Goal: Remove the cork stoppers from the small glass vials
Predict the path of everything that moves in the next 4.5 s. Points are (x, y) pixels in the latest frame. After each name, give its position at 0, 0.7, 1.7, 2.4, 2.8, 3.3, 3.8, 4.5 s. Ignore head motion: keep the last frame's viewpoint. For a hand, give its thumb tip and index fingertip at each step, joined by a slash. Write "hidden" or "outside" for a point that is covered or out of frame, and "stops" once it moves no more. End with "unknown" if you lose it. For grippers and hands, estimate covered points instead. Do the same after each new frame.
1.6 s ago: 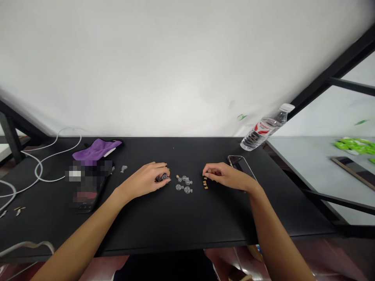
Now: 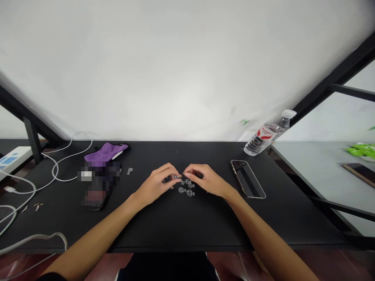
small clear glass vial: (175, 177) (180, 180) (185, 194) (185, 194) (185, 194) (183, 188) (182, 191) (183, 194)
tiny cork stopper: (180, 176) (195, 169) (206, 178) stops
left hand: (180, 180)/(179, 179) (183, 184)/(183, 182) (187, 200)/(186, 198) (187, 198)/(186, 197) (186, 196)/(185, 196) (183, 190)/(185, 190) (185, 195)/(185, 191) (187, 202)/(186, 193)
right hand: (185, 174)/(186, 178) (194, 169)/(199, 176) (205, 174)/(208, 176) (201, 172)/(204, 175) stops

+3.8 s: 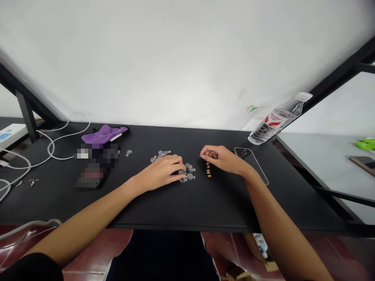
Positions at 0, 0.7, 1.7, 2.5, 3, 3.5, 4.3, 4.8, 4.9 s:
small clear glass vial: hidden hidden hidden (181, 160) (182, 165) stops
small clear glass vial: hidden hidden hidden hidden hidden hidden hidden (166, 168) (174, 167)
tiny cork stopper: hidden hidden hidden (185, 160) (200, 155) (209, 165) (205, 167) stops
left hand: (185, 177)/(185, 174) (187, 184)/(186, 176) (174, 165)/(173, 163) (184, 163)/(183, 162) (181, 163)/(182, 163) (186, 170)/(188, 169) (167, 177)/(166, 166) (172, 173)/(171, 172) (178, 171)/(177, 171)
right hand: (201, 156)/(203, 159) (201, 156)/(202, 159) (200, 157)/(201, 160) (186, 160)/(187, 166) (199, 154)/(202, 159) (212, 168)/(211, 167) (209, 167)/(209, 166) (207, 163)/(207, 163) (205, 163)/(205, 164)

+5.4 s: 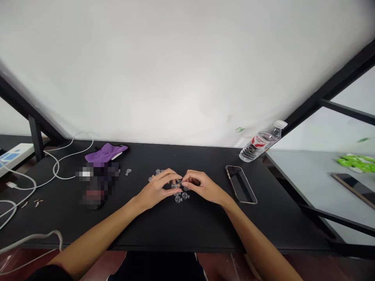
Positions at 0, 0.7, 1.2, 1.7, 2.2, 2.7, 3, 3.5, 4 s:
small clear glass vial: hidden hidden hidden hidden (172, 167) (181, 171) (186, 176) (181, 181) (180, 183)
tiny cork stopper: (182, 183) (195, 181) (202, 185) (201, 184) (201, 184) hidden hidden hidden hidden
tiny cork stopper: hidden hidden hidden hidden hidden (184, 172) (190, 176) (203, 177) (202, 184)
left hand: (181, 192)/(183, 180) (180, 188)/(181, 181) (181, 189)/(182, 185) (171, 176)/(173, 175) (167, 171)/(174, 170) (182, 173)/(186, 171) (187, 179)/(192, 177) (181, 184)/(185, 182) (169, 174)/(171, 173)
right hand: (183, 184)/(184, 188) (195, 182)/(198, 184) (205, 192)/(206, 189) (205, 192)/(204, 189) (198, 173)/(201, 176) (193, 173)/(193, 175) (190, 175)/(191, 181) (202, 178)/(206, 182) (204, 188)/(207, 188)

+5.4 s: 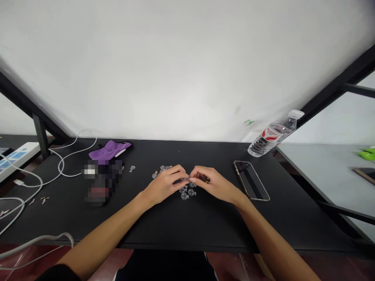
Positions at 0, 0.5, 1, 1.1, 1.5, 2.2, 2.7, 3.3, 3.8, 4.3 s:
small clear glass vial: hidden hidden hidden hidden hidden hidden hidden (166, 167) (172, 168) (178, 171)
tiny cork stopper: (189, 179) (190, 179) (194, 178) (194, 178) (197, 180) (210, 179) (208, 178) (208, 178) hidden hidden
tiny cork stopper: hidden hidden hidden hidden hidden hidden hidden (171, 167) (175, 168) (181, 169)
left hand: (188, 182)/(191, 182) (187, 181)/(190, 181) (190, 181)/(194, 179) (191, 182)/(194, 179) (193, 182)/(194, 181) (181, 178)/(181, 178) (173, 170)/(175, 172) (169, 167)/(171, 168) (173, 168)/(178, 167) (178, 171)/(184, 168)
right hand: (192, 177)/(194, 182) (190, 179)/(192, 184) (194, 178)/(198, 185) (194, 179)/(199, 186) (196, 180)/(201, 187) (210, 182)/(214, 185) (212, 184)/(215, 185) (212, 180)/(214, 184) (207, 172)/(206, 174) (202, 174)/(203, 180)

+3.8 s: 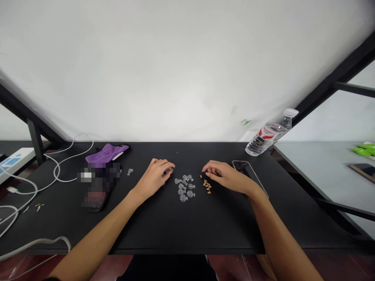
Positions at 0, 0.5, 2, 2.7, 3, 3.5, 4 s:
small clear glass vial: (170, 169) (176, 172) (177, 187) stops
tiny cork stopper: (173, 169) (179, 171) (209, 184) (208, 187) hidden hidden hidden
left hand: (171, 170)/(176, 168) (176, 173)/(182, 169) (178, 193)/(182, 185) (171, 171)/(172, 172) (165, 168)/(167, 170) (165, 170)/(168, 172) (164, 187)/(161, 180)
right hand: (205, 173)/(204, 174) (201, 175)/(202, 181) (212, 186)/(212, 185) (212, 188)/(209, 187) (209, 184)/(208, 185) (207, 182)/(208, 183) (207, 182)/(208, 184)

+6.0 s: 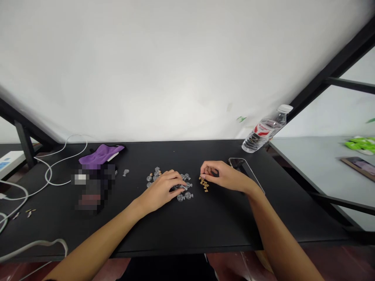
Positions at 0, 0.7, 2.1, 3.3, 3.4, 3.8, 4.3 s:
small clear glass vial: hidden (158, 169) (178, 183) (174, 181) stops
small clear glass vial: hidden hidden hidden hidden hidden (156, 177) (162, 171)
tiny cork stopper: hidden hidden (183, 182) (202, 181) stops
left hand: (184, 189)/(189, 187) (161, 167)/(165, 170) (181, 185)/(181, 184) (172, 185)/(171, 184) (167, 178)/(166, 178) (163, 180)/(160, 177) (166, 174)/(165, 174)
right hand: (201, 175)/(204, 177) (206, 178)/(209, 183) (183, 181)/(187, 186) (203, 182)/(204, 182) (204, 185)/(204, 184) (205, 182)/(206, 182) (205, 180)/(208, 182)

